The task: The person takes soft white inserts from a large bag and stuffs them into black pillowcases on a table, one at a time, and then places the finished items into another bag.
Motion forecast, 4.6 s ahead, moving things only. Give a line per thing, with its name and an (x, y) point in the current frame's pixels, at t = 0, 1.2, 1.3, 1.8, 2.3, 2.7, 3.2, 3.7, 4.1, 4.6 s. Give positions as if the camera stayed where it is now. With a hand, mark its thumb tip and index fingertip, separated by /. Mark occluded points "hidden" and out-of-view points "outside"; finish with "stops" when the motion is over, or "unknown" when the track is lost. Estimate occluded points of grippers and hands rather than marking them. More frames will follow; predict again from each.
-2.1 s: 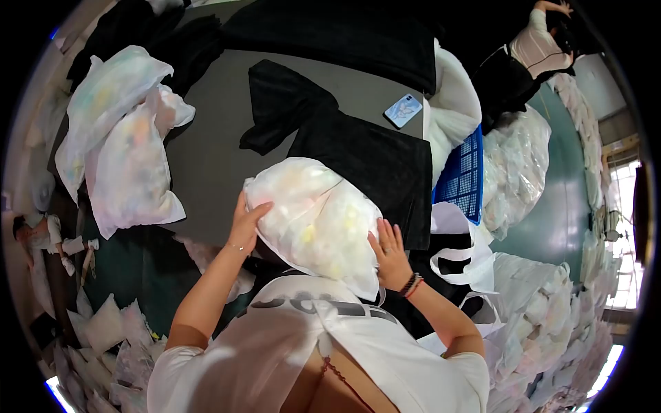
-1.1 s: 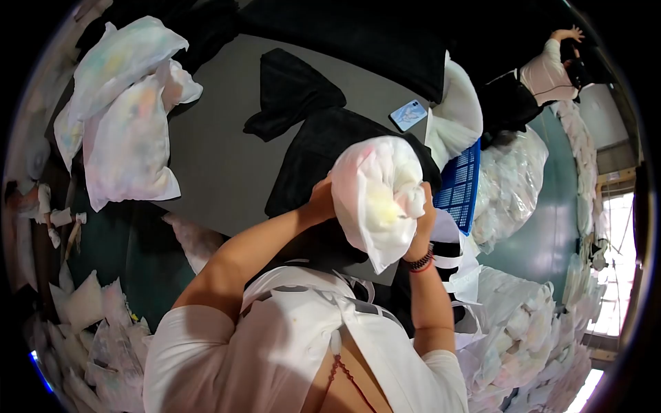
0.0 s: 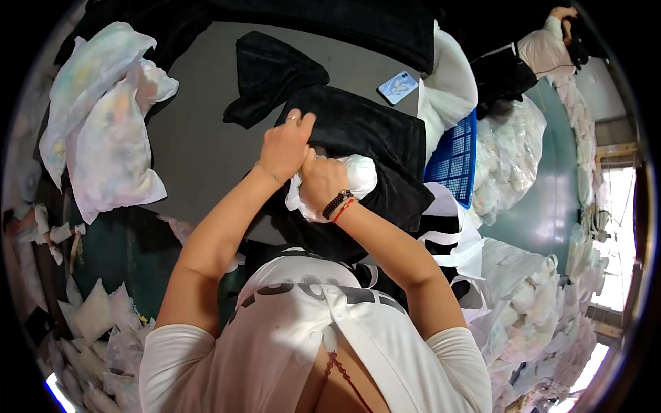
white insert with pastel filling: (336, 184) (350, 205) (346, 202) (337, 197) (328, 193) (349, 158) (337, 171) (349, 177) (356, 165) (342, 174)
black pillowcase: (356, 160) (332, 155) (329, 152) (326, 172) (338, 174) (332, 183) (331, 196) (341, 182) (348, 182) (340, 190)
left hand: (303, 139)/(306, 125) (347, 180)/(336, 181) (332, 173)/(321, 175) (349, 226)/(348, 222) (291, 195)/(279, 189) (305, 198)/(297, 190) (304, 158)/(312, 150) (330, 175)/(332, 169) (328, 156)/(328, 150) (314, 164)/(302, 163)
right hand: (311, 172)/(314, 165) (324, 154)/(322, 133) (325, 173)/(319, 152) (319, 223)/(310, 217) (315, 207)/(312, 190) (305, 184)/(311, 177) (322, 174)/(338, 179) (345, 177)/(351, 174) (349, 164)/(357, 162) (313, 196)/(316, 182)

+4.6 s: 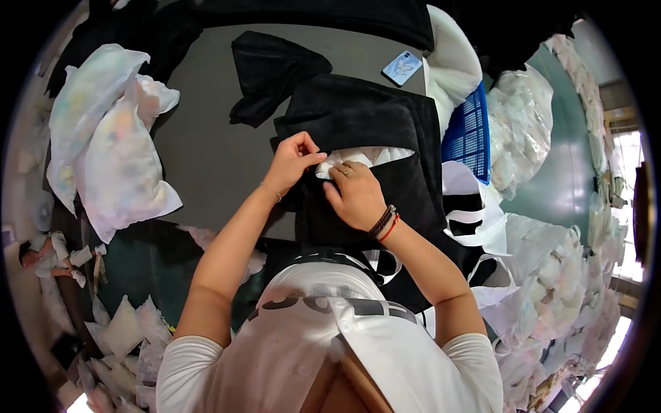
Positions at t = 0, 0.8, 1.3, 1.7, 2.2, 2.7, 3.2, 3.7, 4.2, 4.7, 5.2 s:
white insert with pastel filling: (356, 159) (377, 157) hidden hidden hidden hidden hidden hidden hidden hidden hidden
black pillowcase: (356, 176) (363, 181) (351, 187) (374, 207) (380, 208) (373, 205) (375, 206) (377, 206) (376, 209) (380, 210) (369, 208)
left hand: (327, 152)/(314, 153) (301, 151)/(309, 165) (295, 161)/(288, 157) (403, 173)/(423, 170) (421, 175)/(419, 176) (417, 171)/(412, 170) (419, 174)/(414, 171) (419, 173)/(415, 171) (417, 173)/(415, 172) (406, 188)/(414, 187) (300, 174)/(303, 161)
right hand: (329, 185)/(330, 170) (324, 170)/(327, 170) (409, 169)/(411, 168) (406, 190)/(411, 188) (421, 186)/(424, 188) (424, 181)/(428, 179) (421, 188)/(425, 184) (423, 188)/(426, 183) (419, 188)/(420, 184) (419, 196)/(426, 193) (409, 205)/(403, 212)

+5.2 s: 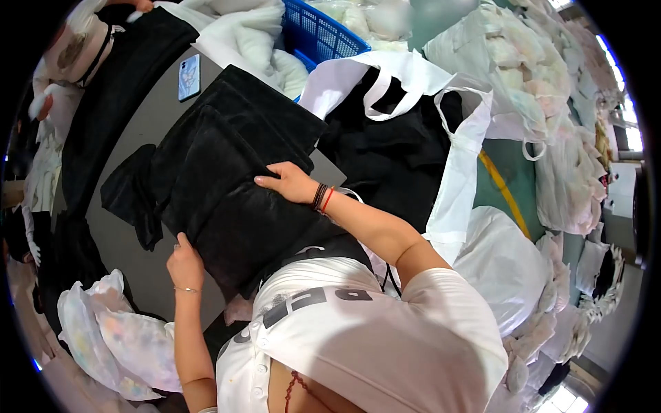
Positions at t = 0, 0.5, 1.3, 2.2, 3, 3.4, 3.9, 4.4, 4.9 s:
black pillowcase: (246, 212) (391, 135) hidden hidden hidden hidden hidden hidden hidden
white insert with pastel filling: (85, 339) (85, 339) (85, 339) (56, 289) (220, 176) (216, 172) (223, 179) (209, 182) (211, 181)
left hand: (190, 246)/(182, 237) (213, 246)/(209, 255) (136, 256)/(119, 254) (61, 321)/(58, 314) (201, 186)/(200, 171) (186, 165)/(176, 145) (204, 177)/(187, 159) (222, 190)/(199, 167) (191, 211)/(160, 203)
right hand: (257, 179)/(270, 182) (383, 177)/(375, 179) (238, 159)/(239, 155) (233, 155)/(236, 141) (218, 205)/(210, 200) (193, 169)/(179, 162) (219, 182)/(205, 154) (209, 165)/(193, 139) (202, 158)/(206, 111)

